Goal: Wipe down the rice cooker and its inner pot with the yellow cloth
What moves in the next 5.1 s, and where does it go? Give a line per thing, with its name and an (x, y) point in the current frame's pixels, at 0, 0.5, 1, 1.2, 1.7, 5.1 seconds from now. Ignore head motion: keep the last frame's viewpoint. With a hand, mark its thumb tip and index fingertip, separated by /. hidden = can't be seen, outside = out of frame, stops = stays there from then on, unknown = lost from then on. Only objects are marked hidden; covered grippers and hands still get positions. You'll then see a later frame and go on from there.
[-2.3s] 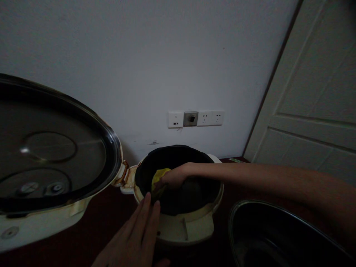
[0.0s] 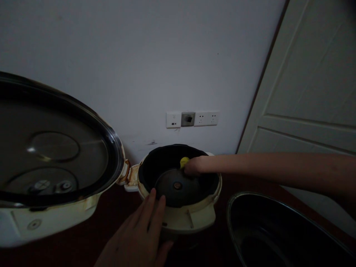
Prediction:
yellow cleaning cloth: (185, 163) (172, 169) (153, 177) (153, 171) (184, 192) (174, 150)
left hand: (162, 237)/(167, 202) (155, 241)/(156, 210) (152, 241)/(162, 207) (151, 244)/(162, 205) (154, 251)/(161, 206) (144, 229)/(165, 200)

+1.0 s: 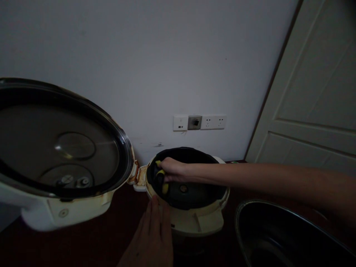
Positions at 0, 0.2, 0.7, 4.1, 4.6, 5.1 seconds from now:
yellow cleaning cloth: (161, 178) (161, 172) (192, 194) (181, 153) (191, 168) (207, 193)
left hand: (159, 241)/(169, 208) (159, 244)/(169, 207) (162, 252)/(168, 208) (152, 229)/(173, 202) (151, 229)/(172, 202) (165, 234)/(167, 201)
right hand: (157, 171)/(155, 171) (159, 168)/(155, 166) (209, 190)/(193, 205) (189, 157)/(188, 162) unknown

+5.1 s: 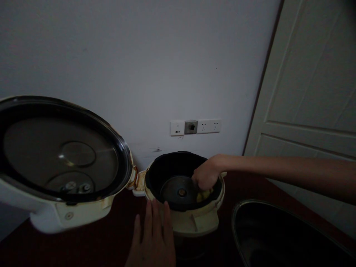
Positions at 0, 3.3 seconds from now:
yellow cleaning cloth: (204, 194) (159, 168)
left hand: (164, 237)/(166, 204) (155, 237)/(170, 208)
right hand: (203, 189)/(207, 194) (159, 173)/(154, 166)

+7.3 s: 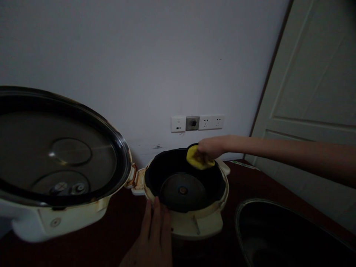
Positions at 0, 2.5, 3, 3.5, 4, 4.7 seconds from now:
yellow cleaning cloth: (198, 157) (202, 156) (193, 169) (143, 137) (91, 126) (84, 148)
right hand: (209, 161)/(204, 163) (212, 161)/(203, 165) (199, 163)/(186, 165) (143, 134)/(139, 132) (100, 125)/(84, 120) (90, 163)/(73, 144)

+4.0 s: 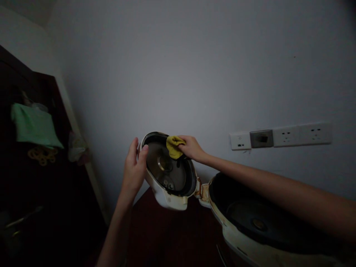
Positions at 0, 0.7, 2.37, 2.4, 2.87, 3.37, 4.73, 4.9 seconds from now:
yellow cleaning cloth: (175, 147) (171, 160) (157, 147) (158, 147) (162, 158) (169, 173) (172, 160) (174, 167)
right hand: (179, 146)/(171, 143) (174, 170)/(166, 157) (157, 154)/(152, 146) (158, 154)/(153, 146) unknown

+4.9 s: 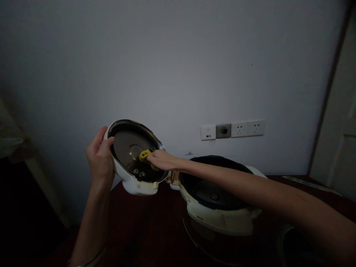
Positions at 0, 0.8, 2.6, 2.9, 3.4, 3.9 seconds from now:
yellow cleaning cloth: (146, 156) (167, 142) (237, 145) (232, 145) (193, 158) (175, 170)
right hand: (145, 156)/(152, 167) (167, 131)/(162, 134) (238, 137)/(238, 143) (231, 138)/(233, 146) (193, 156)/(192, 157) (176, 176)/(180, 176)

